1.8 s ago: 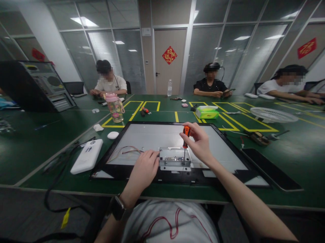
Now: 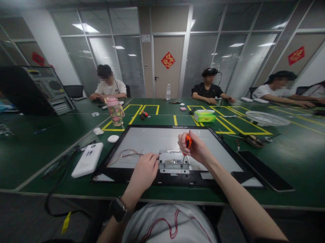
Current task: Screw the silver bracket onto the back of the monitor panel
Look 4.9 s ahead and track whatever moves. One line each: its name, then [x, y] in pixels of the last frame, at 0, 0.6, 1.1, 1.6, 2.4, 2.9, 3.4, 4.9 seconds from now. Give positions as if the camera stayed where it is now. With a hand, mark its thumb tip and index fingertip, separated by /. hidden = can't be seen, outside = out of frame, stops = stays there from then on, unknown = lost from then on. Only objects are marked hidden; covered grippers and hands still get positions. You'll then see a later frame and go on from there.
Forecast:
left hand: [157, 161]/[160, 157] [157, 161]/[159, 157] [158, 160]/[160, 157] [156, 161]/[159, 157] [156, 157]/[156, 162] [156, 160]/[154, 170] [155, 159]/[154, 166] [156, 161]/[157, 163]
right hand: [189, 131]/[185, 144] [186, 132]/[188, 139] [188, 138]/[186, 146] [190, 130]/[189, 142] [188, 137]/[187, 143] [187, 137]/[187, 142] [189, 136]/[188, 143] [191, 135]/[183, 144]

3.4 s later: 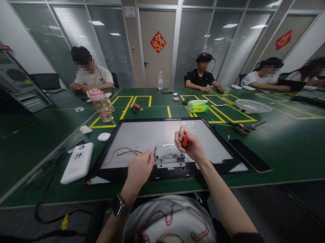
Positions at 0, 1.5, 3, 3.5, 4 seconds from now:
right hand: [186, 134]/[184, 139] [187, 132]/[179, 140] [192, 130]/[182, 134] [198, 133]/[191, 133] [188, 143]/[186, 136]

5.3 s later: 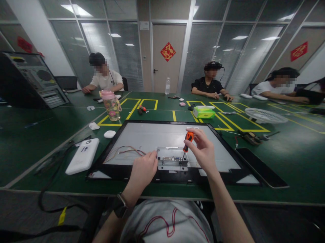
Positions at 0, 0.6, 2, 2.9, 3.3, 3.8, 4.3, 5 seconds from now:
right hand: [185, 140]/[186, 131] [190, 141]/[190, 133] [190, 146]/[189, 137] [195, 145]/[194, 132] [196, 146]/[192, 135] [191, 146]/[189, 134] [190, 144]/[188, 133] [187, 147]/[185, 136]

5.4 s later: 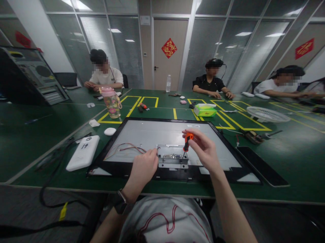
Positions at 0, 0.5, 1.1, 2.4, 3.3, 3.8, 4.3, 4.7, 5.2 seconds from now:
orange and black screwdriver: [187, 144] [187, 142] [188, 143] [191, 142] [192, 145] stops
right hand: [189, 141]/[185, 132] [191, 140]/[189, 129] [195, 139]/[190, 131] [194, 138]/[193, 128] [198, 138]/[196, 135] [196, 141]/[196, 137] [198, 140]/[195, 136] [199, 141]/[197, 138] [191, 141]/[191, 135]

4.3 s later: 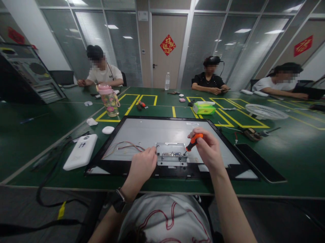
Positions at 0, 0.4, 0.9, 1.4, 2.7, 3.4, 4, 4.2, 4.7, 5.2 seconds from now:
orange and black screwdriver: [191, 144] [192, 144] [191, 143] [191, 142] [184, 133] [174, 140] [167, 140] [169, 138] [169, 142] [167, 138]
right hand: [197, 138]/[194, 134] [198, 138]/[196, 136] [189, 139]/[190, 132] [196, 140]/[193, 126] [189, 126]/[192, 117] [177, 134]/[178, 126] [171, 132]/[165, 128] [176, 131]/[169, 123] [174, 138]/[168, 135] [171, 131]/[166, 125]

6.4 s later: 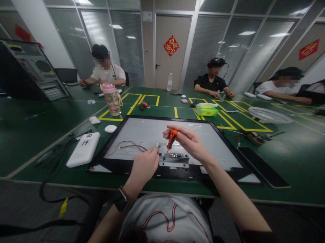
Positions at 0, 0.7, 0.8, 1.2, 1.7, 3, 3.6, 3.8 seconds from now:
right hand: [178, 135]/[168, 127] [179, 133]/[172, 124] [178, 135]/[172, 126] [176, 137]/[172, 128] [180, 137]/[176, 135] [178, 136]/[174, 129] [179, 139]/[175, 124] [176, 139]/[178, 124]

